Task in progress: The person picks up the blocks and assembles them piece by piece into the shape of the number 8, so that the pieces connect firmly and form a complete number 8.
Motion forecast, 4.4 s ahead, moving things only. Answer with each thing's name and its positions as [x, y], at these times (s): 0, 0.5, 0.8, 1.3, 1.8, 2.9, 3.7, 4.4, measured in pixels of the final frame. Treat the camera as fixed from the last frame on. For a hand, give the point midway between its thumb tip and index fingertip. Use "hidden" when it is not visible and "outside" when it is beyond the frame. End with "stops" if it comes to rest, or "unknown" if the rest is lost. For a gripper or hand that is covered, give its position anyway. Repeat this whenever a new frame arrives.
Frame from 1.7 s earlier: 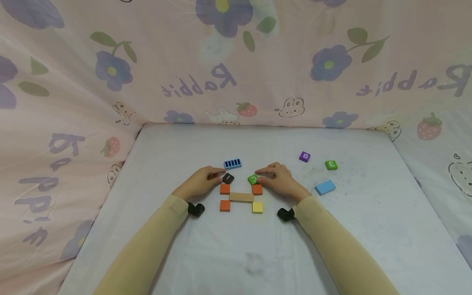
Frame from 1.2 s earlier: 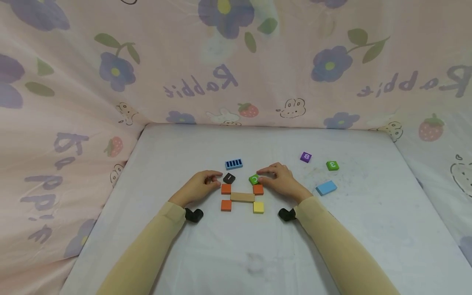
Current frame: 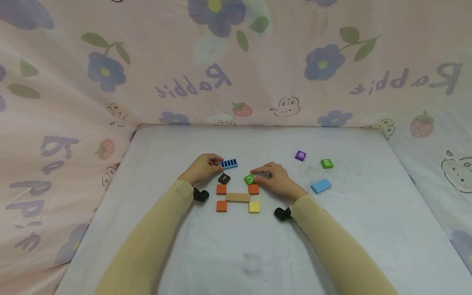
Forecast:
blue block with dark stripes: [229, 164] [229, 163] [237, 165] [240, 171] stops
left hand: [225, 166] [225, 165] [232, 165] [236, 171] [236, 170] [236, 173] [229, 169] [225, 178]

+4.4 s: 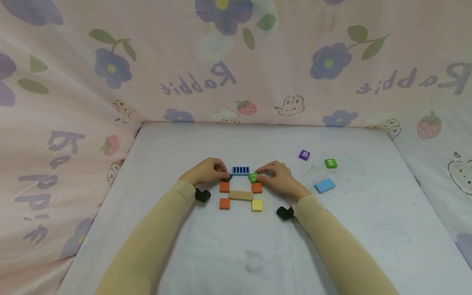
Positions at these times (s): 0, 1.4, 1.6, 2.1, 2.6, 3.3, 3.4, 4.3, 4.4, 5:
left hand: [229, 176] [240, 171] [241, 171] [240, 170] [228, 172] [229, 175] [229, 174] [239, 170] [238, 169] [219, 191]

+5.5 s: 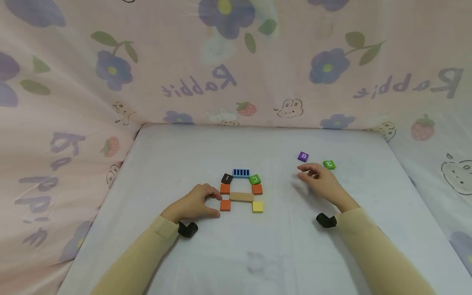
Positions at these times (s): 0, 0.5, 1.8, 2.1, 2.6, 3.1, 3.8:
green number 3 block: [329, 165] [329, 165] [322, 165] [296, 178] [263, 218] [259, 222] [257, 218]
right hand: [301, 172] [336, 164] [328, 167] [303, 181] [270, 222] [265, 227] [262, 225]

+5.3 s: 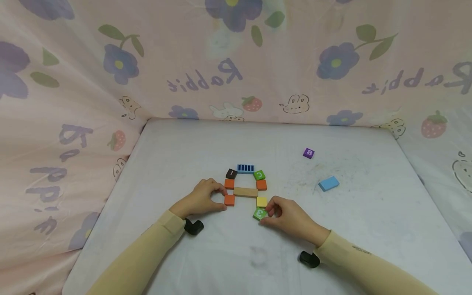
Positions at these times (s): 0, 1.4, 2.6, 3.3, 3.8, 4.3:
purple number 8 block: [308, 152] [309, 153] [300, 157] [271, 169] [257, 184] [247, 197]
left hand: [228, 204] [228, 204] [227, 204] [226, 204] [226, 203] [224, 193]
right hand: [267, 219] [314, 154] [306, 160] [276, 173] [261, 187] [252, 201]

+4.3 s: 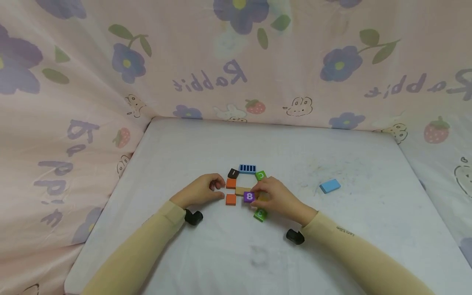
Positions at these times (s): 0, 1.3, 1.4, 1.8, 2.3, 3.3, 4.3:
purple number 8 block: [249, 197] [236, 215] [235, 216] [235, 214] stops
right hand: [253, 201] [239, 219] [238, 218] [238, 216] [237, 216] [245, 209] [330, 179]

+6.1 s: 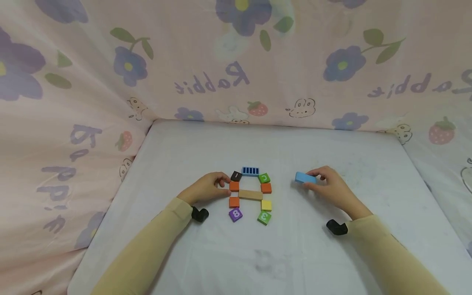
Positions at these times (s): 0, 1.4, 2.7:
plain light blue rectangular block: [306, 179] [248, 223] [249, 223]
right hand: [308, 182] [250, 228] unknown

